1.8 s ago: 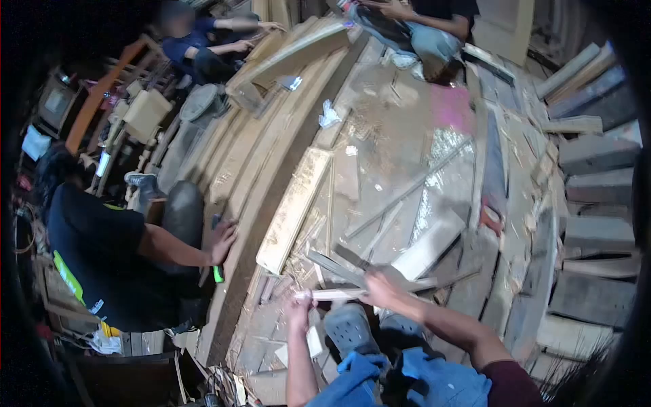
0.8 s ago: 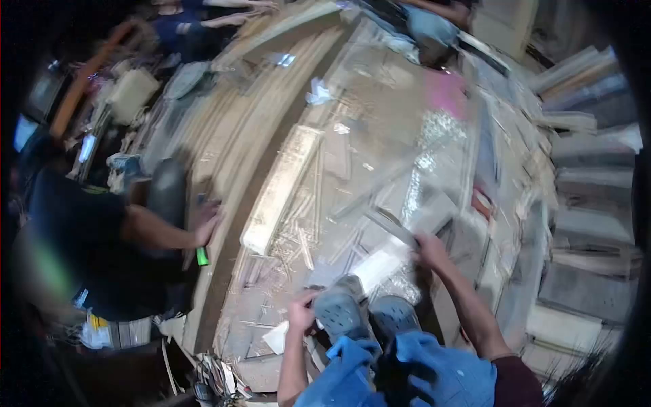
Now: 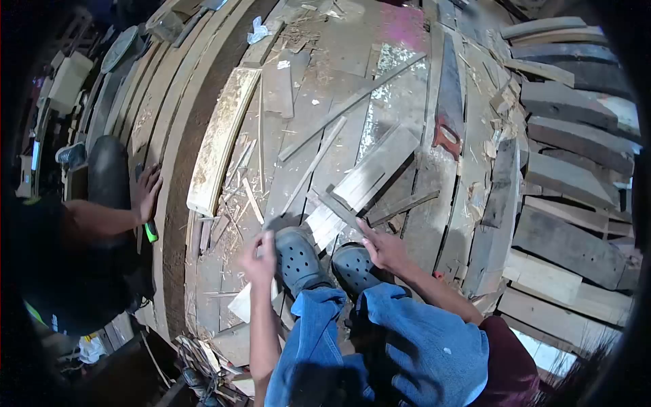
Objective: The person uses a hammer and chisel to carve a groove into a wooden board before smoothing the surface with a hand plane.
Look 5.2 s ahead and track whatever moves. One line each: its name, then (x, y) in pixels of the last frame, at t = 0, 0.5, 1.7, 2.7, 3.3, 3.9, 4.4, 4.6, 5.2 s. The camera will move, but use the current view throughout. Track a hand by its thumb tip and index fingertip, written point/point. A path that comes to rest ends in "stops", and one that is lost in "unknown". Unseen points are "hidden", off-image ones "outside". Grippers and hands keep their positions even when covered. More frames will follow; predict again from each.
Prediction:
flat metal file: (341, 212) (351, 208) (354, 205) (344, 214) (365, 180) (358, 197) (366, 180) (358, 197) (359, 200)
thin wooden strip: (328, 226) (347, 220) (338, 213) (336, 220) (339, 211) (339, 213) (341, 211) (340, 214) (342, 217)
left hand: (268, 235)/(267, 233) (335, 224)/(333, 218) (333, 220)/(329, 216) stops
right hand: (365, 242)/(360, 219) (368, 240)/(367, 214) (373, 242)/(365, 215) (376, 247)/(357, 225) (381, 225)/(373, 192) (383, 222)/(368, 197) (385, 215)/(368, 187) (379, 240)/(358, 219) (377, 239)/(362, 211)

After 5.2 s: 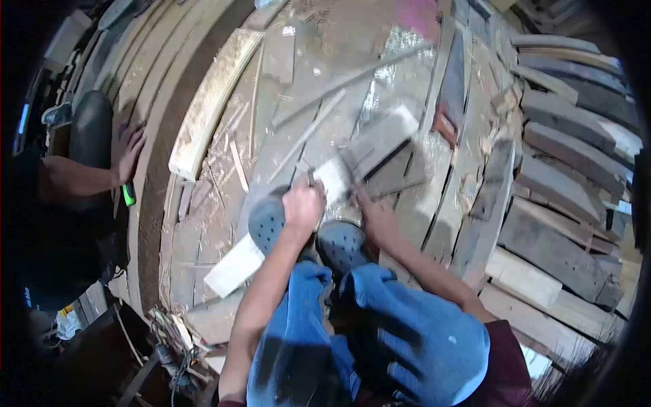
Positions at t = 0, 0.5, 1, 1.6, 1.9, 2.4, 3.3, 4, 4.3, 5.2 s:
flat metal file: (352, 175) (350, 171) (343, 180) (335, 188) (355, 168) (346, 179) (358, 174) (357, 175) (364, 164) (365, 171)
right hand: (367, 217)/(354, 187) (363, 197)/(366, 203) (360, 201)/(362, 208) (360, 197)/(365, 202) (367, 188)/(369, 198) (369, 193)/(372, 198) (372, 197)/(373, 207) (368, 200)/(369, 213) (378, 190)/(377, 208) (368, 201)/(373, 202)

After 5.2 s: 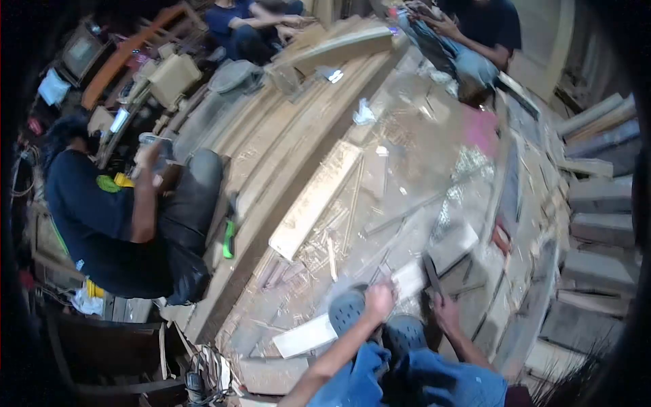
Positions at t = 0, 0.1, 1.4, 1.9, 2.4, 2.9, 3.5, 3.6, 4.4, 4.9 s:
flat metal file: (432, 277) (411, 290) (436, 266) (425, 278) (411, 290) (414, 285) (430, 272) (409, 290) (433, 273) (424, 273)
right hand: (431, 300)/(435, 302) (425, 308)/(432, 310) (436, 289)/(438, 294) (430, 296)/(433, 300) (424, 304)/(431, 305) (426, 302)/(432, 302) (429, 297)/(432, 302) (418, 308)/(424, 311) (437, 294)/(434, 305) (424, 292)/(428, 293)

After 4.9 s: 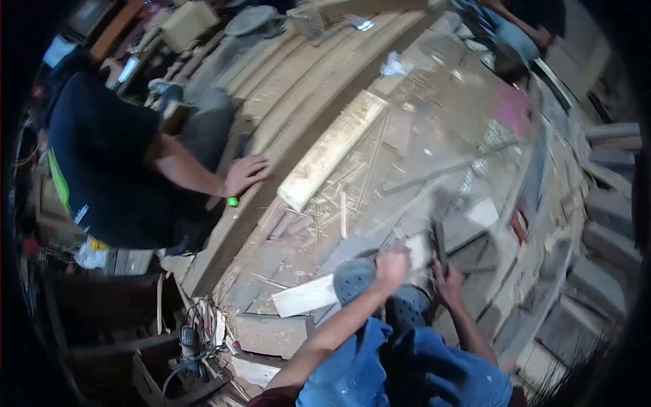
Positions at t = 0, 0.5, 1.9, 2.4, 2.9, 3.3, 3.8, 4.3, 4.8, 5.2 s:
flat metal file: (439, 244) (426, 249) (452, 235) (436, 242) (429, 244) (462, 230) (436, 248) (440, 245) (448, 237) (428, 249)
right hand: (437, 264)/(440, 266) (430, 288)/(433, 263) (454, 278)/(457, 247) (436, 276)/(440, 252) (432, 285)/(433, 259) (456, 273)/(462, 244) (449, 280)/(453, 253) (445, 281)/(448, 253) (449, 278)/(453, 248) (445, 289)/(438, 261)

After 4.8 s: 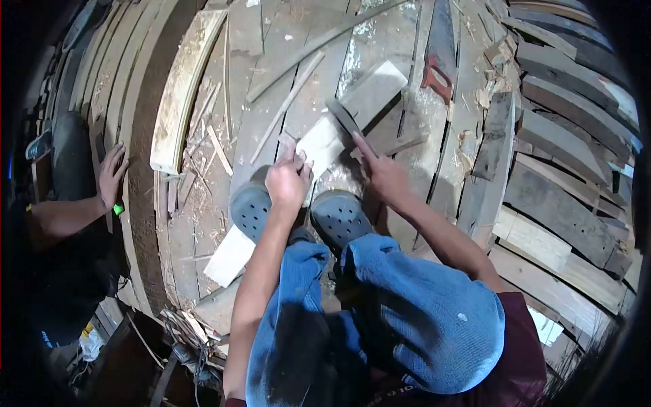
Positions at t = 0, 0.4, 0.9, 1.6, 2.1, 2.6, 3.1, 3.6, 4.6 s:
flat metal file: (345, 121) (325, 145) (339, 140) (323, 154) (337, 149) (330, 149) (330, 149) (337, 138) (351, 131)
right hand: (369, 169)/(357, 133) (369, 185)/(344, 155) (376, 176)/(359, 145) (377, 192)/(346, 163) (381, 183)/(355, 152) (369, 182)/(348, 153) (372, 183)/(352, 150) (384, 180)/(359, 149) (386, 175)/(365, 141)

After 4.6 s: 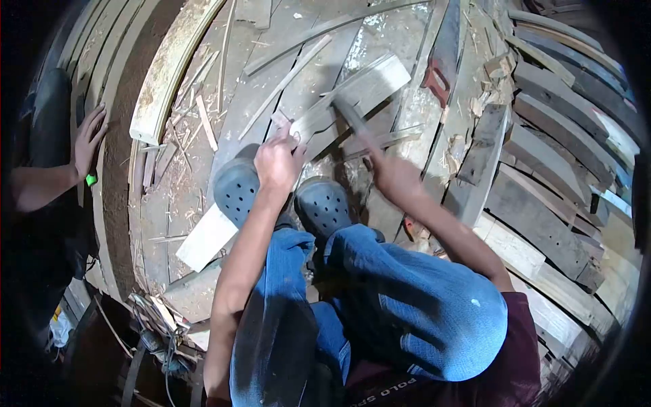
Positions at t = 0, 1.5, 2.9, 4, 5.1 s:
flat metal file: (352, 118) (320, 143) (296, 157) (358, 117) (349, 123)
thin wooden strip: (312, 135) (311, 138) (303, 143) (293, 150) (299, 149)
left hand: (302, 146)/(297, 140) (299, 149)/(294, 139) (285, 163)/(282, 159) (276, 165)/(272, 163) (285, 168)/(271, 169)
right hand: (381, 166)/(365, 130) (364, 185)/(344, 149) (350, 191)/(328, 160) (375, 169)/(356, 131) (377, 170)/(363, 135)

